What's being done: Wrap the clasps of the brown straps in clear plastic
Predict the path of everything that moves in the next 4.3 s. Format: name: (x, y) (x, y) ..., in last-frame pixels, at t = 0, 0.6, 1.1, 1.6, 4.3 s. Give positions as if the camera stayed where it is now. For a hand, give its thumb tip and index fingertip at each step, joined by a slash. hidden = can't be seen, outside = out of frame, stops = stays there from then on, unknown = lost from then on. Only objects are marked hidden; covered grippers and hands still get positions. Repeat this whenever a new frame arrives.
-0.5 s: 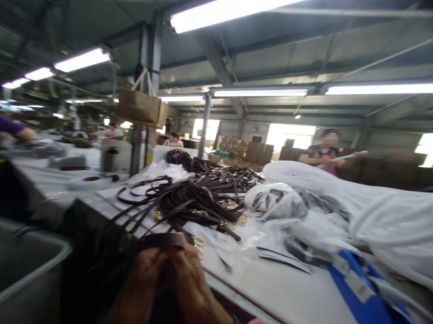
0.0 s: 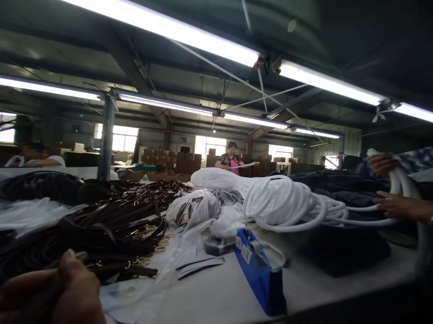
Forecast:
brown strap with clasps: hidden outside outside (6, 276) (34, 192)

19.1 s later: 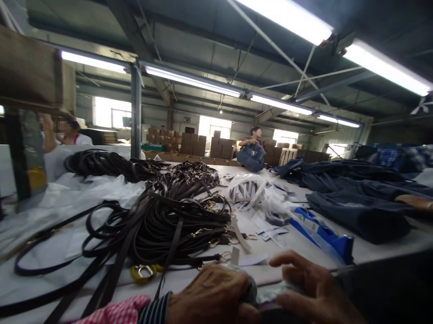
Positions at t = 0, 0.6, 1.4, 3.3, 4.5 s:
brown strap with clasps: (260, 295) (225, 193) (224, 206) (237, 234) (241, 256)
clear plastic sleeve: (264, 293) (226, 202) (226, 205) (238, 231) (242, 258)
left hand: (268, 323)/(241, 306) (228, 167)/(234, 174) (226, 184)/(234, 196) (240, 203)/(237, 229) (240, 264)/(237, 266)

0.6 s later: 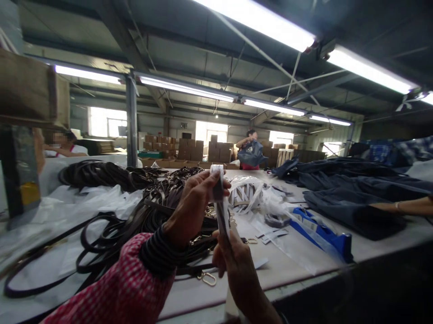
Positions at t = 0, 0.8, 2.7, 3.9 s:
brown strap with clasps: (219, 198) (220, 211) (233, 239) (240, 261)
clear plastic sleeve: (221, 207) (221, 210) (234, 235) (241, 263)
left hand: (220, 173)/(226, 179) (220, 189)/(228, 201) (234, 207)/(232, 234) (238, 269)/(236, 271)
right hand: (220, 235)/(214, 248) (225, 218)/(219, 216) (244, 231)/(240, 236) (251, 270)/(240, 257)

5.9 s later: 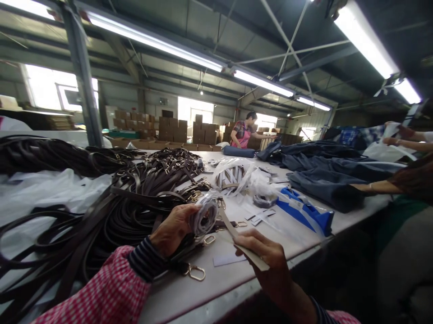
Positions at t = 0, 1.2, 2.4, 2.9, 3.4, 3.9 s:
brown strap with clasps: (205, 218) (228, 248) (223, 245) (223, 245) (221, 254) (219, 248)
clear plastic sleeve: (206, 216) (230, 246) (224, 241) (223, 240) (222, 255) (219, 246)
left hand: (206, 206)/(210, 214) (226, 264)/(229, 268) (227, 265)/(225, 262) (229, 262)/(227, 263) (224, 265)/(225, 248) (225, 253)/(222, 255)
right hand: (240, 249)/(231, 247) (232, 267)/(231, 274) (229, 247)/(231, 250) (229, 246)/(232, 251) (233, 253)/(229, 261) (229, 250)/(222, 252)

